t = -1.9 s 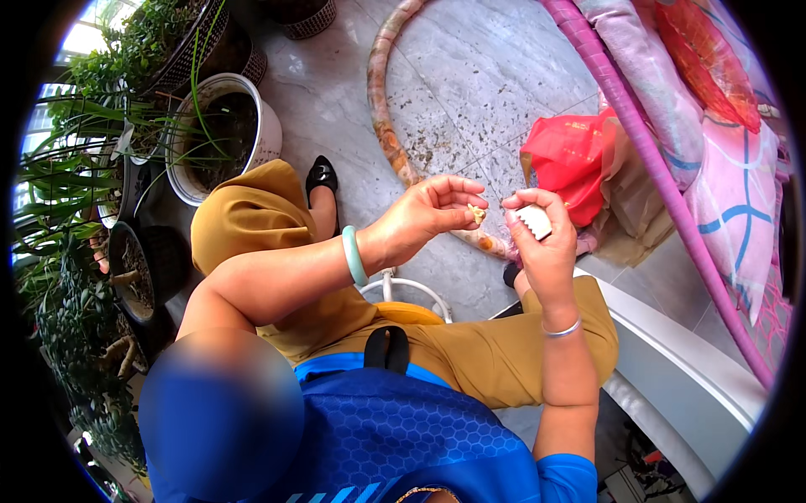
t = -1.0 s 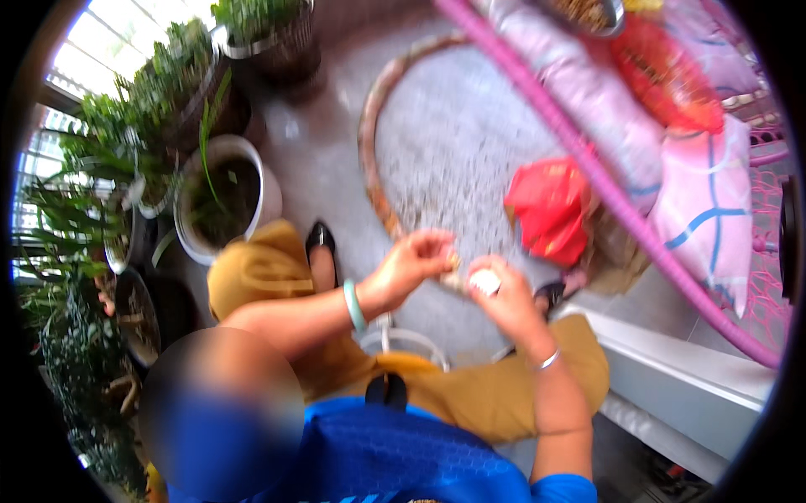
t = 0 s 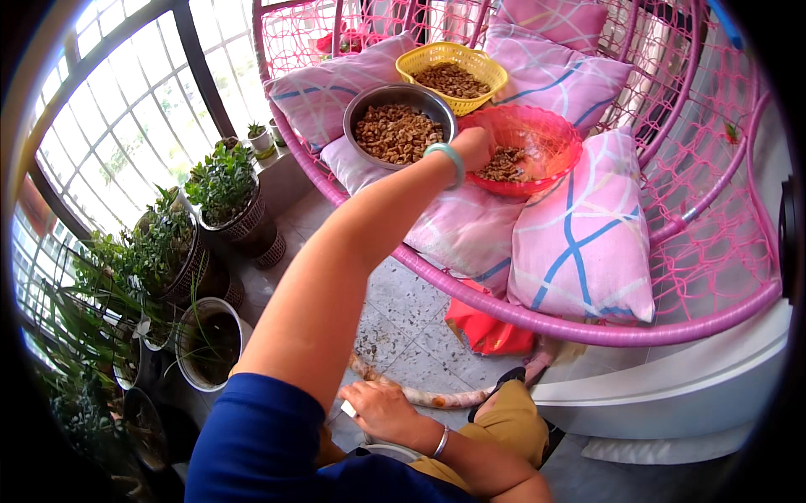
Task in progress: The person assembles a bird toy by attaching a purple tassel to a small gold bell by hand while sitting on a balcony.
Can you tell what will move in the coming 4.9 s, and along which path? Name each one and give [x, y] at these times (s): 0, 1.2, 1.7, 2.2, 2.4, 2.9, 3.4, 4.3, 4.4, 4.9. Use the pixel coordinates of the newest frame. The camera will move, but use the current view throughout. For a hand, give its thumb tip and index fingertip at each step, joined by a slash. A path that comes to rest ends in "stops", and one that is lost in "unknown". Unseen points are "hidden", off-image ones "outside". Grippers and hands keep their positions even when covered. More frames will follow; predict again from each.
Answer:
small white brush with magenta bristles: [349, 409] hidden [374, 428] [410, 378] [415, 369] [402, 373] [399, 381] [401, 362] [383, 364] [377, 367]
bunch of golden-brown walnut pieces: hidden hidden [368, 331] [363, 363] [367, 366] [372, 375] [370, 368] [368, 371] [367, 371] [357, 368]
left hand: [490, 152]/[492, 146] [508, 151]/[505, 150] [373, 319]/[386, 320] [358, 354]/[376, 353] [361, 358]/[378, 358] [369, 363]/[387, 369] [373, 374]/[386, 362] [374, 376]/[379, 369] [376, 377]/[380, 371] [371, 374]/[373, 366]
right hand: [352, 407]/[350, 397] [363, 415]/[356, 401] [380, 426]/[372, 418] [397, 382]/[399, 375] [401, 367]/[403, 361] [387, 374]/[390, 368] [387, 367]/[387, 364] [393, 348]/[400, 340] [376, 357]/[382, 346] [372, 362]/[377, 351]

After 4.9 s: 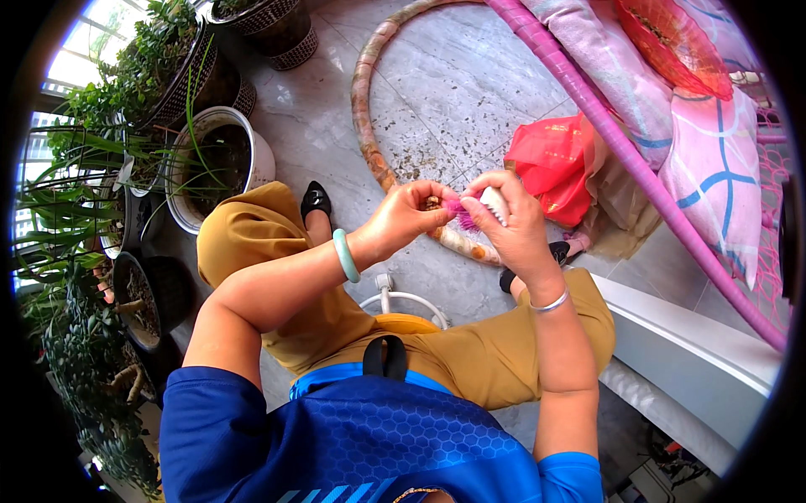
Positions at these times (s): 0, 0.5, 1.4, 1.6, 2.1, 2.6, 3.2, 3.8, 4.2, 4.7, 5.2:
small white brush with magenta bristles: [481, 209] [500, 194] [471, 233] [502, 202] [482, 204] [472, 212] [483, 199] [479, 199] [484, 197] [482, 206] [461, 221]
bunch of golden-brown walnut pieces: [435, 202] [443, 201] [444, 204] [447, 203] [448, 206] [441, 206] [449, 210] [449, 211] [451, 208] [445, 211] [428, 204]
left hand: [455, 213]/[455, 202] [445, 208]/[449, 198] [448, 208]/[456, 199] [445, 207]/[451, 201] [441, 205]/[443, 211] [441, 204]/[445, 211] [443, 208]/[445, 216] [445, 209]/[445, 215] [445, 210]/[444, 214] [450, 216]/[448, 212] [447, 208]/[443, 204]
right hand: [474, 199]/[485, 185] [487, 194]/[491, 178] [464, 208]/[463, 205] [493, 185]/[499, 179] [482, 216]/[479, 193] [469, 211]/[478, 200] [477, 191]/[486, 183] [478, 193]/[488, 186] [481, 190]/[491, 185] [483, 197]/[493, 192] [462, 218]/[471, 208]

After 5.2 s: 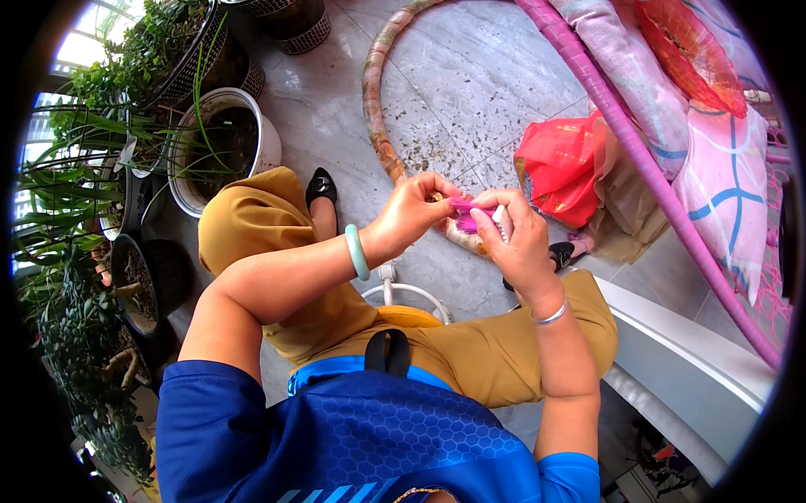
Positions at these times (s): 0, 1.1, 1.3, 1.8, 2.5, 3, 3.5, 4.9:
small white brush with magenta bristles: [476, 216] [485, 223] [483, 225] [489, 230] [486, 241] [479, 249] [518, 232] [487, 228]
bunch of golden-brown walnut pieces: [441, 197] [469, 194] [468, 196] [470, 206] [471, 203] [478, 182] [485, 157] [471, 195]
left hand: [460, 203]/[456, 198] [457, 193]/[460, 191] [454, 190]/[461, 190] [468, 202]/[472, 198] [465, 200]/[473, 198] outside [485, 145]/[500, 138] [464, 192]/[475, 188]
right hand: [477, 214]/[487, 204] [480, 204]/[474, 187] [479, 205]/[473, 190] [484, 210]/[478, 196] [478, 218]/[480, 214] [470, 224]/[474, 219] [523, 205]/[521, 201] [482, 204]/[486, 194]

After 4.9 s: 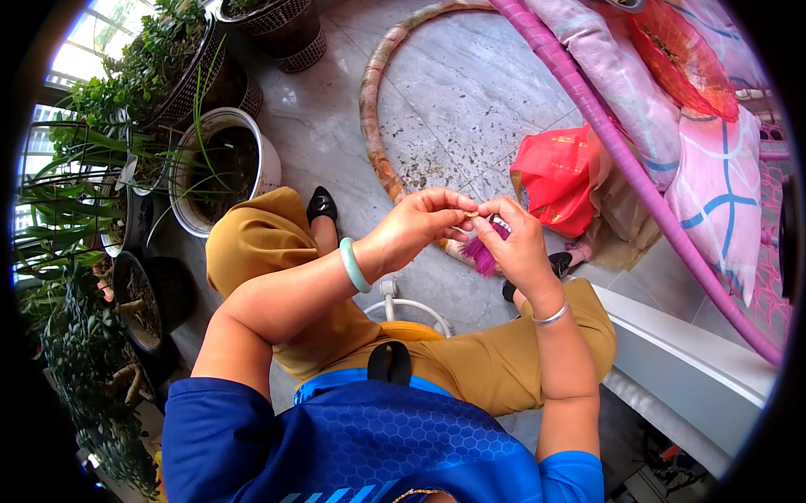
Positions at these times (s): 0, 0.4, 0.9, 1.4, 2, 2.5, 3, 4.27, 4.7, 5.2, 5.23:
small white brush with magenta bristles: [485, 246] [483, 242] [500, 224] [495, 235] [510, 240] [512, 238] [505, 241] [494, 253] [501, 264] [496, 268] [495, 268]
bunch of golden-brown walnut pieces: [469, 215] [463, 215] [449, 216] [463, 194] [481, 167] [474, 203] [470, 208] [478, 222] [484, 220] [485, 230] [484, 230]
left hand: [462, 212]/[473, 208] [466, 219]/[472, 206] [465, 221]/[469, 211] [521, 123]/[515, 133] [478, 160]/[498, 149] [471, 197]/[483, 182] [468, 204]/[479, 195] [476, 220]/[475, 215] [475, 216]/[478, 209] [479, 232]/[478, 226] [478, 233]/[477, 226]
right hand: [479, 223]/[483, 213] [482, 221]/[484, 214] [502, 205]/[511, 193] [496, 219]/[498, 209] [515, 224]/[515, 214] [517, 220]/[519, 211] [509, 219]/[510, 210] [488, 226]/[491, 218] [497, 225]/[498, 218] [487, 235]/[488, 230] [486, 235]/[488, 231]

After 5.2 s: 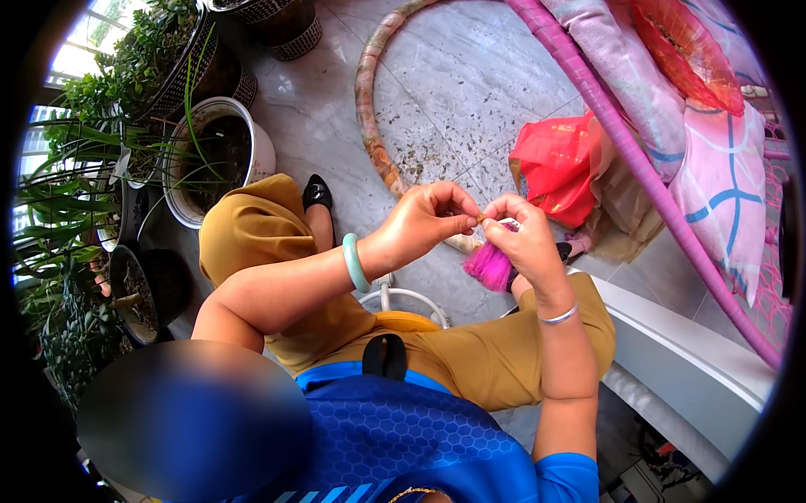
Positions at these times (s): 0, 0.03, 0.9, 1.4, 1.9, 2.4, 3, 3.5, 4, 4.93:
small white brush with magenta bristles: [492, 258] [492, 258] [511, 250] [500, 259] [500, 260] [492, 256] [540, 180] [485, 237] [492, 238] [523, 207]
bunch of golden-brown walnut pieces: [481, 219] [481, 219] [479, 210] [484, 215] [483, 216] hidden hidden [458, 189] [459, 192] [465, 194]
left hand: [475, 221]/[474, 214] [474, 222]/[473, 215] [470, 206]/[478, 203] [470, 210]/[483, 205] [474, 209]/[482, 212] [455, 203]/[468, 199] [455, 172]/[469, 155] [436, 138]/[482, 152] [464, 196]/[476, 176] [461, 191]/[470, 188]
right hand: [484, 224]/[485, 219] [483, 224]/[485, 220] [503, 214]/[505, 209] [491, 212]/[490, 213] [490, 210]/[488, 212] [482, 212]/[482, 205] [539, 115]/[535, 97] [470, 201]/[468, 177] [488, 199]/[490, 190] [536, 168]/[533, 166]

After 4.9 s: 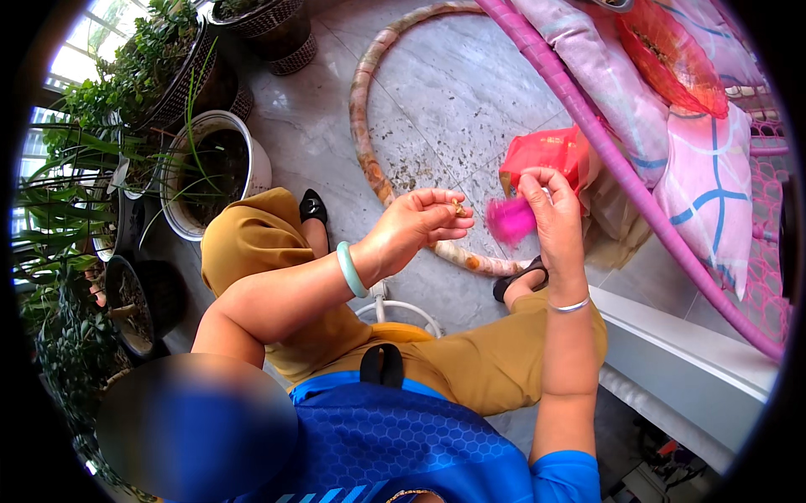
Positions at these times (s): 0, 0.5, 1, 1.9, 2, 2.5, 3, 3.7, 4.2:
small white brush with magenta bristles: [513, 218] [508, 203] [492, 217] [502, 208] [497, 210] [498, 203] [496, 200] [483, 247] [487, 250]
bunch of golden-brown walnut pieces: [457, 206] [457, 213] [461, 212] [460, 222] [459, 222] [455, 222] [459, 226] [457, 232] [460, 236]
left hand: [454, 203]/[462, 201] [455, 212]/[462, 206] [454, 211]/[463, 205] [448, 210]/[468, 209] [448, 211]/[468, 210] [460, 225]/[467, 213] [464, 232]/[471, 217] [462, 230]/[466, 226] [455, 225]/[466, 230]
right hand: [524, 180]/[521, 178] [513, 194]/[516, 181] [498, 209]/[501, 196] [511, 199]/[513, 188] [505, 201]/[507, 189] [507, 200]/[509, 184] [504, 199]/[508, 190] [472, 229]/[477, 225] [481, 231]/[482, 226]

